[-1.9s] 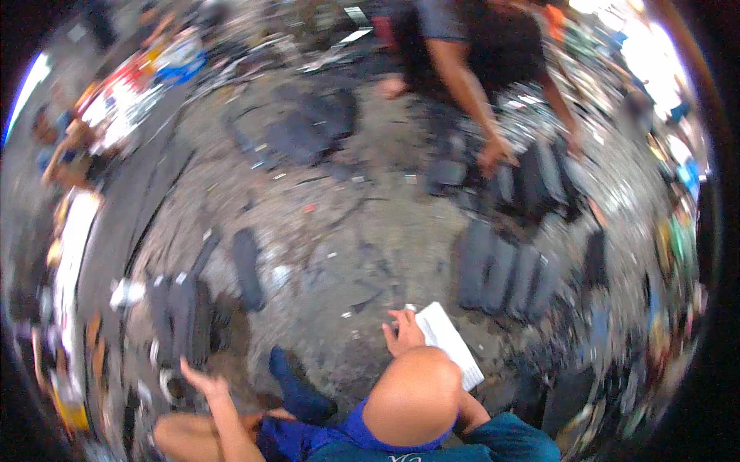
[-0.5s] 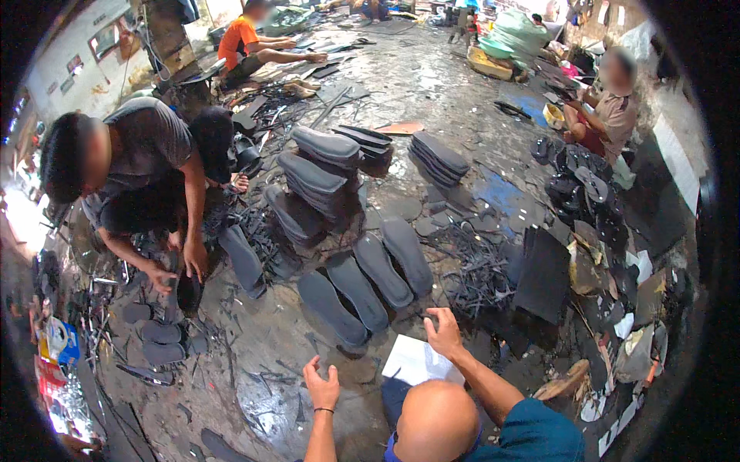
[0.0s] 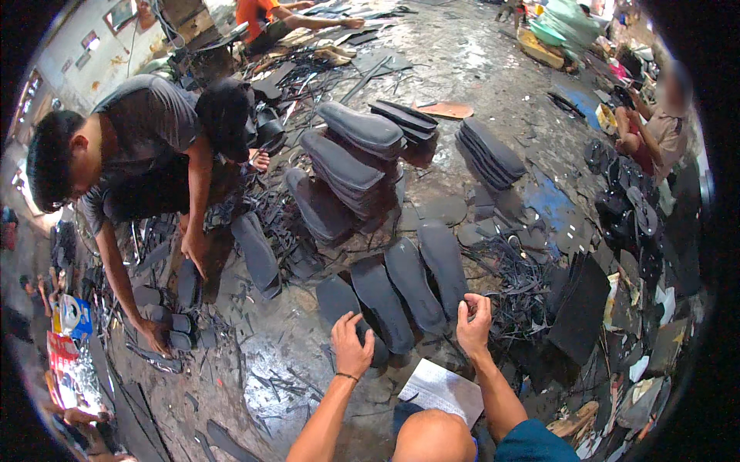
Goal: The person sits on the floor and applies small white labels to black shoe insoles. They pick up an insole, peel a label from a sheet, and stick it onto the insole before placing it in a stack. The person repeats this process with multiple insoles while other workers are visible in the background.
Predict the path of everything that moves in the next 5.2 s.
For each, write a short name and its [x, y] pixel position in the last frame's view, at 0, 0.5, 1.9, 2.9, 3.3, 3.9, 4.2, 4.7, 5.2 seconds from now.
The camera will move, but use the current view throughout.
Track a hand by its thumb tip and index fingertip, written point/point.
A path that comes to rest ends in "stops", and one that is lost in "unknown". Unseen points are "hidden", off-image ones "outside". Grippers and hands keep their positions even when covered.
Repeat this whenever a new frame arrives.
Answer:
small stack of black insoles: [405, 121] [405, 121] [382, 125] [479, 208] [331, 396] [309, 393] [299, 371] [306, 361] [297, 370]
left hand: [369, 332]/[358, 316] [392, 264]/[383, 252] [394, 274]/[385, 263] [384, 266]/[359, 246] [338, 418]/[311, 377] [322, 394]/[317, 382] [325, 381]/[318, 368] [314, 368]/[319, 354] [311, 375]/[302, 363]
right hand: [463, 303]/[467, 297] [448, 181]/[449, 184] [387, 149]/[427, 143] [484, 256]/[495, 225] [353, 402]/[329, 368] [364, 361]/[365, 326] [336, 404]/[330, 360] [344, 379]/[341, 343] [343, 374]/[339, 344]

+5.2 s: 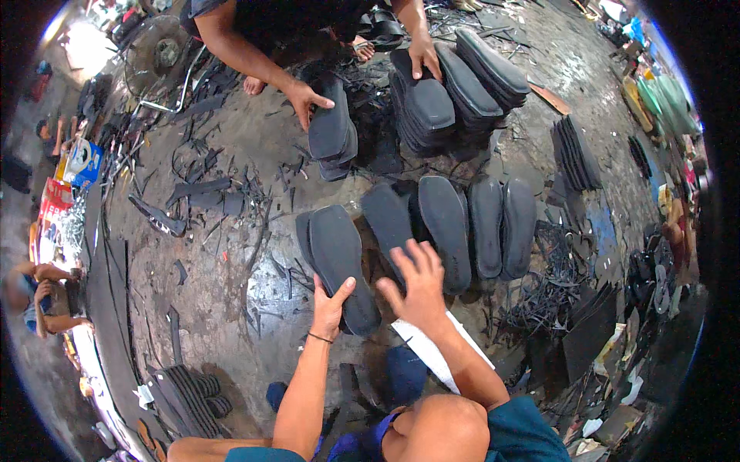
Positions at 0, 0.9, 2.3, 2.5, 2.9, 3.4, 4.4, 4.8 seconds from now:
small stack of black insoles: [340, 266] [397, 228] hidden hidden hidden hidden hidden hidden
stack of black insoles: [387, 225] [375, 227] [230, 328] stops
stack of black insoles: [445, 231] [449, 224] [354, 271] [358, 261] [414, 242] [429, 260] [285, 323] [288, 374]
left hand: [347, 278]/[335, 262] [414, 252]/[386, 249] [237, 330]/[211, 325] [316, 303]/[280, 295] [413, 283]/[400, 258] [366, 280]/[341, 261] [273, 349]/[218, 296] [299, 379]/[294, 320]
right hand: [385, 288]/[398, 253] [457, 234]/[474, 228] [376, 297]/[394, 250] [376, 292]/[415, 244] [425, 278]/[473, 228] [437, 297]/[488, 253] [329, 338]/[342, 292] [323, 360]/[311, 317]

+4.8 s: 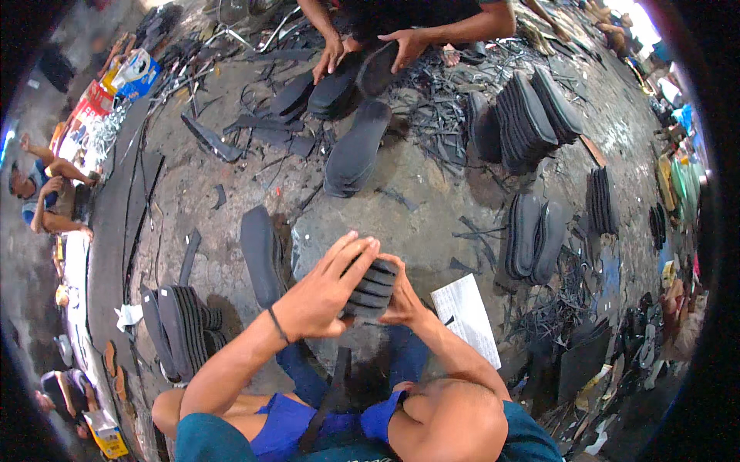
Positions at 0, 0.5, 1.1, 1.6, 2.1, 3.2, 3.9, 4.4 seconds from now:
white label sheet: [468, 321] [471, 326] [434, 263] [394, 236] [387, 235] [394, 235] [451, 284] [481, 309]
left hand: [345, 316]/[376, 244] [373, 287]/[367, 269] [394, 265]/[390, 253] [385, 274]/[384, 268] [377, 268]/[379, 269] [382, 274]/[379, 275] [416, 352]/[417, 342] [378, 286]/[338, 253]
right hand: [360, 310]/[366, 260] [441, 292]/[471, 267] [421, 257]/[423, 235] [405, 278]/[406, 273] [398, 278]/[404, 265] [394, 294]/[401, 260] [443, 285]/[472, 256] [401, 238]/[417, 222]

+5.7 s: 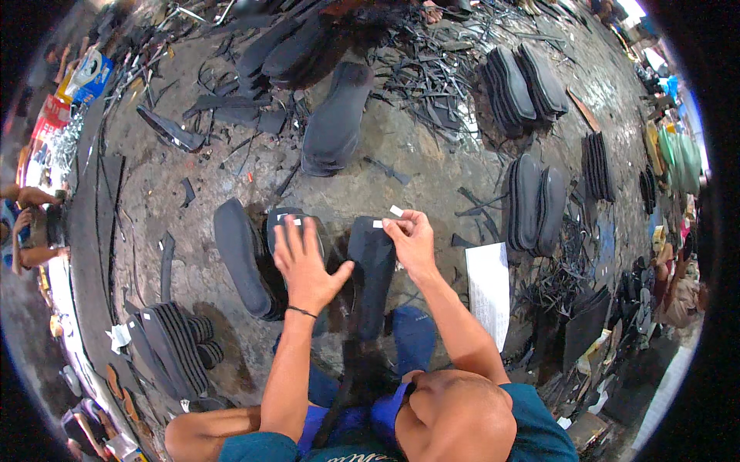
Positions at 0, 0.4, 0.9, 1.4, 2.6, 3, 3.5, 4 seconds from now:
white label sheet: [489, 293] [489, 293] [489, 293] [483, 304] [426, 254] [428, 259] [525, 324] [525, 324]
stack of black insoles: [370, 277] [370, 279] [368, 284] [401, 264] [401, 264] [401, 264] [401, 264] [368, 265]
black insole: [370, 275] [370, 267] [366, 270] [292, 274] [287, 279] stops
small white label: [397, 210] [396, 211] [339, 220] [278, 230] stops
small white label: hidden hidden hidden hidden hidden hidden [385, 237] [367, 229]
small white label: hidden hidden hidden hidden hidden hidden [405, 227] [395, 210]
left hand: [349, 266]/[311, 220] [390, 275]/[359, 225] [389, 276]/[361, 228] [308, 261]/[265, 228] [393, 288]/[386, 280] [392, 290]/[386, 280] [404, 326]/[390, 312] [385, 270]/[357, 229]
right hand: [386, 221]/[400, 216] [387, 219]/[402, 214] [369, 227]/[380, 226] [487, 292]/[513, 281] [405, 296]/[413, 293] [407, 294]/[417, 277] [393, 234]/[405, 227] [383, 220]/[402, 210]

